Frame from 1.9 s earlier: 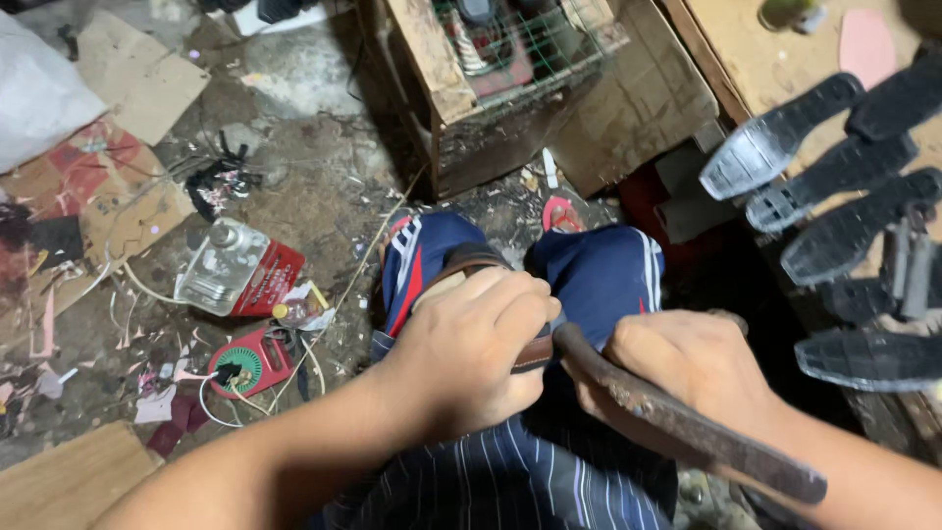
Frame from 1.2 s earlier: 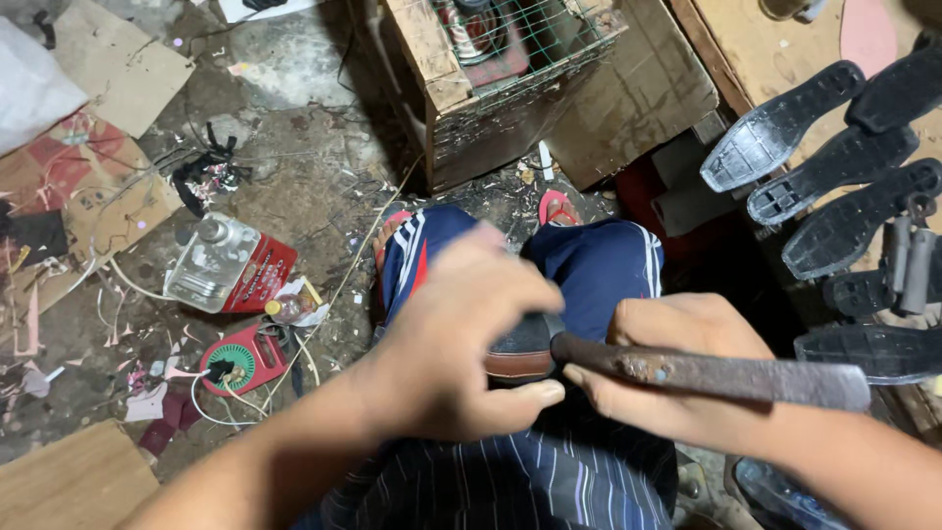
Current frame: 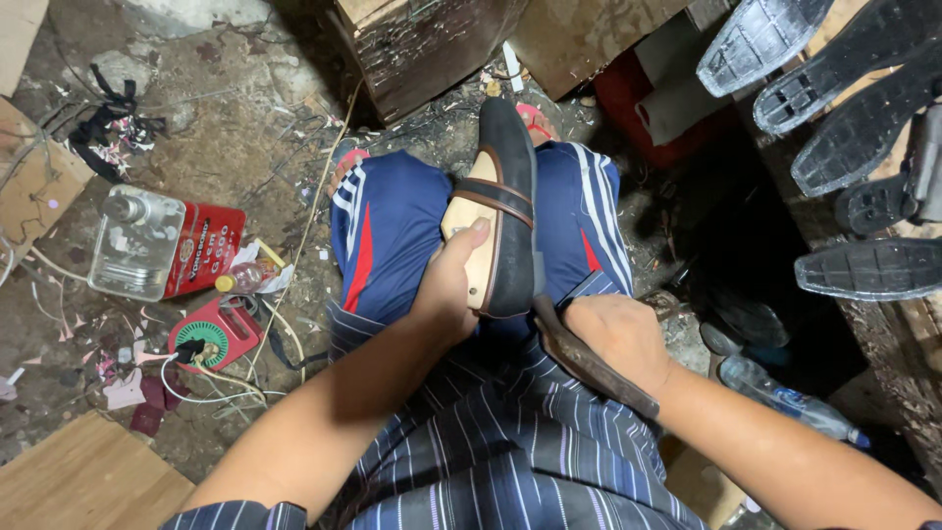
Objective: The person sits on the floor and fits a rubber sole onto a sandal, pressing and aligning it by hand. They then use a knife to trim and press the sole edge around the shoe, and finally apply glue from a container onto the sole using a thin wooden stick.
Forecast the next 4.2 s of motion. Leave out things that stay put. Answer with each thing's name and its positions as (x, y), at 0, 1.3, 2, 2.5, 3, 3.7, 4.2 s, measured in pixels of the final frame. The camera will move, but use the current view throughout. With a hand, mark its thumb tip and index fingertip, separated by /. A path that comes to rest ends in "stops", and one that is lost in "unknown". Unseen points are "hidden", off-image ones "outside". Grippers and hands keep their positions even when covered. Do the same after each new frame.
black shoe with brown strap on a wooden last: (499, 211) (474, 206) (406, 268) (412, 265) (422, 289) (418, 283) (416, 278)
cobbler's hammer with wooden handle: (592, 365) (614, 274) (547, 304) (524, 268) (548, 317) (536, 275) (544, 266)
left hand: (481, 224)/(501, 216) (448, 262)/(487, 232) (386, 172)/(344, 154) (395, 174)/(336, 151) (399, 192)/(376, 182) (379, 160)/(377, 161) (371, 142)/(402, 172)
right hand: (545, 332)/(582, 331) (547, 334)/(558, 276) (497, 330)/(518, 322) (472, 293)/(491, 283) (488, 330)/(503, 322) (472, 308)/(495, 298) (489, 286)/(513, 274)

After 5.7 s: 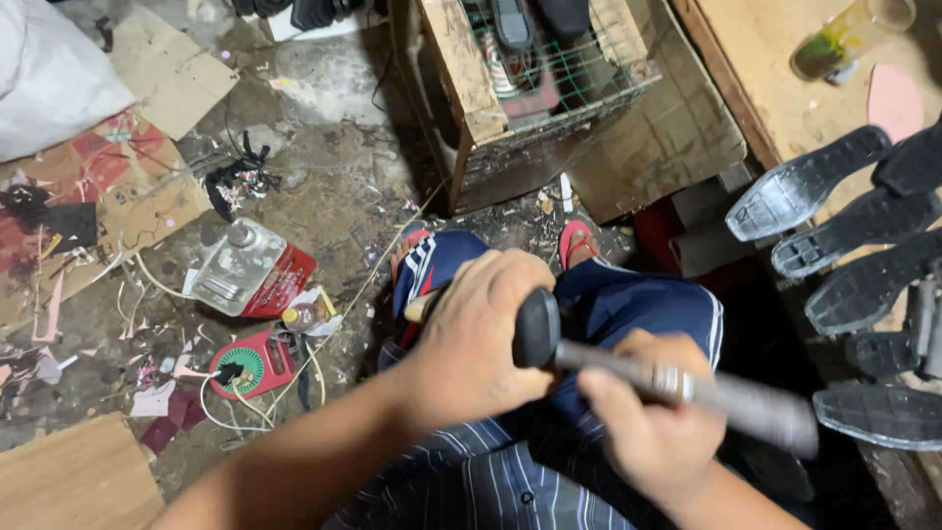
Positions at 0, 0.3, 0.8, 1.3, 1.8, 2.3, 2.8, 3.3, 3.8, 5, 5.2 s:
black shoe with brown strap on a wooden last: (508, 321) (514, 345) (549, 370) (551, 372) (539, 370) (550, 298) (557, 300) (551, 305) stops
cobbler's hammer with wooden handle: (665, 386) (739, 373) (739, 402) (706, 415) (634, 336) (683, 405) (687, 374) (693, 351) (610, 340) (807, 518) (583, 324)
left hand: (553, 363)/(550, 277) (544, 391)/(549, 315) (549, 425)/(559, 322) (594, 425)/(575, 359) (570, 431)/(564, 357) (541, 288)/(547, 262) (540, 295)/(554, 266) (544, 342)/(557, 274) (514, 279)/(490, 266) (474, 261)/(489, 265) (482, 255)/(494, 261)
right hand: (597, 371)/(635, 362) (624, 375)/(644, 363) (680, 434)/(698, 428) (648, 442)/(668, 444) (585, 389)/(604, 387) (631, 424)/(632, 395) (672, 428)/(686, 428) (668, 418)/(673, 423) (599, 390)/(626, 384) (622, 429)/(634, 399) (574, 398)/(579, 396)

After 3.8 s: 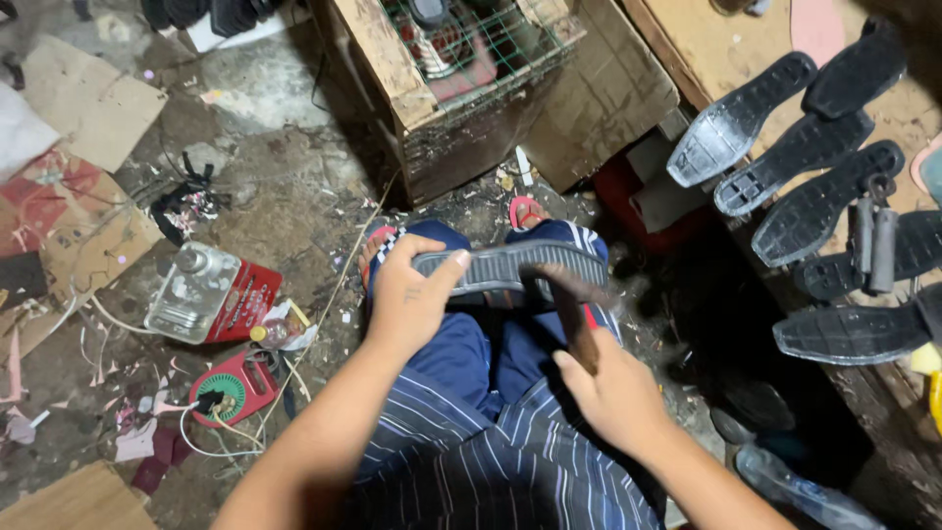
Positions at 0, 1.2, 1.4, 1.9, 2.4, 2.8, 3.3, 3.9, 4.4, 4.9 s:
black shoe with brown strap on a wooden last: (503, 275) (501, 280) (503, 280) (522, 267) (558, 263) (550, 349) (428, 338) (439, 342) (432, 348) (438, 340)
cobbler's hammer with wooden handle: (571, 306) (756, 450) (545, 295) (603, 417) (587, 386) (587, 386) (605, 400) (560, 353) (546, 339) (536, 360)
left hand: (464, 260)/(441, 252) (421, 248)/(440, 251) (428, 241)/(443, 246) (515, 316)/(489, 251) (553, 347)/(513, 263) (497, 372)/(483, 256) (411, 252)/(410, 258) (451, 263)/(442, 267) (447, 270)/(440, 268) (470, 269)/(439, 254)
right hand: (567, 357)/(594, 347) (577, 393)/(590, 361) (546, 369)/(551, 366) (630, 489)/(639, 485) (575, 388)/(576, 325) (676, 344)/(655, 306) (590, 427)/(615, 388) (530, 377)/(528, 356) (509, 356)/(520, 358) (483, 362)/(507, 370)

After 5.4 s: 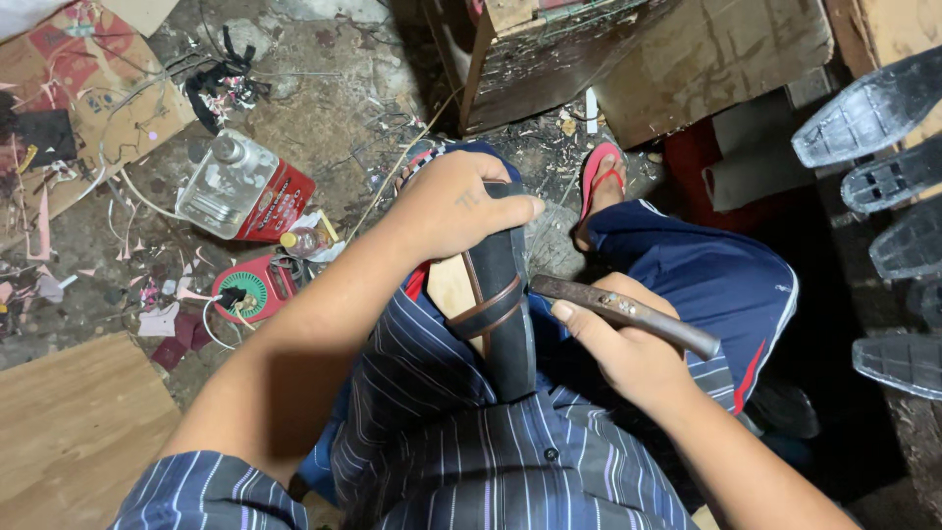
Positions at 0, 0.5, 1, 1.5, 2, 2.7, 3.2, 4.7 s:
black shoe with brown strap on a wooden last: (490, 290) (485, 289) (485, 289) (485, 288) (490, 287) (488, 290) (491, 282) (549, 307)
cobbler's hammer with wooden handle: (618, 309) (580, 366) (594, 362) (601, 289) (601, 342) (599, 297) (599, 313) (737, 210)
left hand: (535, 212)/(506, 201) (527, 212)/(499, 197) (524, 211)/(498, 199) (529, 210)/(502, 197) (523, 205)/(504, 192) (527, 210)/(509, 195) (537, 204)/(502, 189) (525, 291)/(565, 305)
right hand: (563, 315)/(574, 318) (546, 352)/(562, 343) (551, 345)/(581, 348) (535, 294)/(562, 305) (548, 333)/(587, 348) (552, 291)/(587, 313) (532, 313)/(557, 337) (689, 222)/(673, 204)

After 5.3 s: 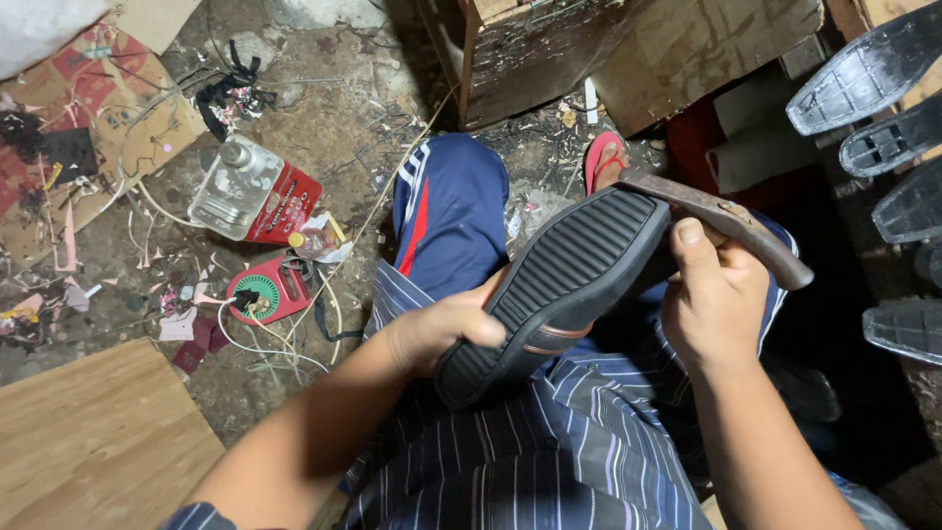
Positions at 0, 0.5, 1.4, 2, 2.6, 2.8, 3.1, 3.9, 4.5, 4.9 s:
black shoe with brown strap on a wooden last: (553, 294) (522, 254) (583, 237) (590, 239) (557, 282) (543, 278) (553, 277) (499, 245) stops
cobbler's hammer with wooden handle: (717, 224) (712, 262) (765, 312) (723, 285) outside outside outside outside hidden hidden
translucent blue-green glue container: hidden hidden hidden outside outside outside outside (645, 219) (566, 181) (594, 220)
thin wooden stick: hidden hidden hidden hidden outside outside outside (638, 259) (702, 390) (804, 373)
left hand: (498, 322)/(566, 268) (498, 327)/(514, 223) (542, 281)/(542, 219) (537, 284)/(536, 220) (495, 331)/(508, 253) (484, 311)/(488, 244) (496, 267)/(496, 218) (570, 168)/(624, 157) (474, 166)/(565, 177) (511, 207)/(581, 212)
right hand: (690, 227)/(681, 211) (666, 289)/(686, 266) (646, 303)/(678, 277) (701, 340)/(722, 332) outside outside outside (633, 361)/(638, 301) (710, 386)/(697, 382) (754, 372)/(755, 344)

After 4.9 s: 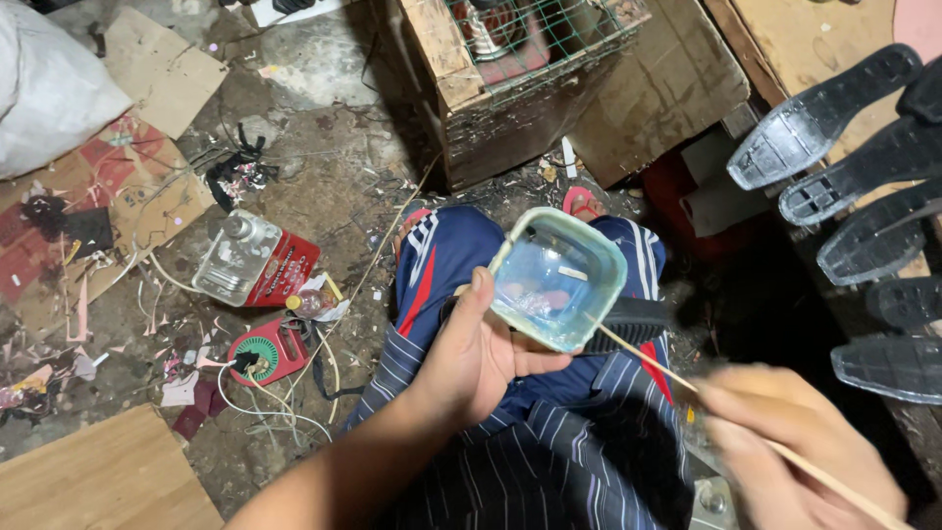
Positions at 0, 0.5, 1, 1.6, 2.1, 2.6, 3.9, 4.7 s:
translucent blue-green glue container: (555, 280) (575, 301) (576, 309) (576, 312) (575, 311) (570, 305) (566, 312) (581, 329)
thin wooden stick: (743, 424) (634, 344) (637, 334) (636, 330) (635, 326) (629, 309) (630, 308) (780, 357)
left hand: (476, 272)/(545, 272) (496, 290)/(559, 290) (501, 298)/(560, 298) (503, 299)/(561, 299) (501, 298)/(558, 295) (497, 290)/(558, 290) (498, 305)/(555, 300) (508, 326)/(545, 293)
right hand: (708, 423)/(704, 396) (592, 337)/(593, 313) (594, 331)/(595, 306) (598, 329)/(599, 304) (600, 329)/(597, 309) (592, 315)/(591, 290) (594, 312)/(594, 294) (880, 373)/(809, 379)

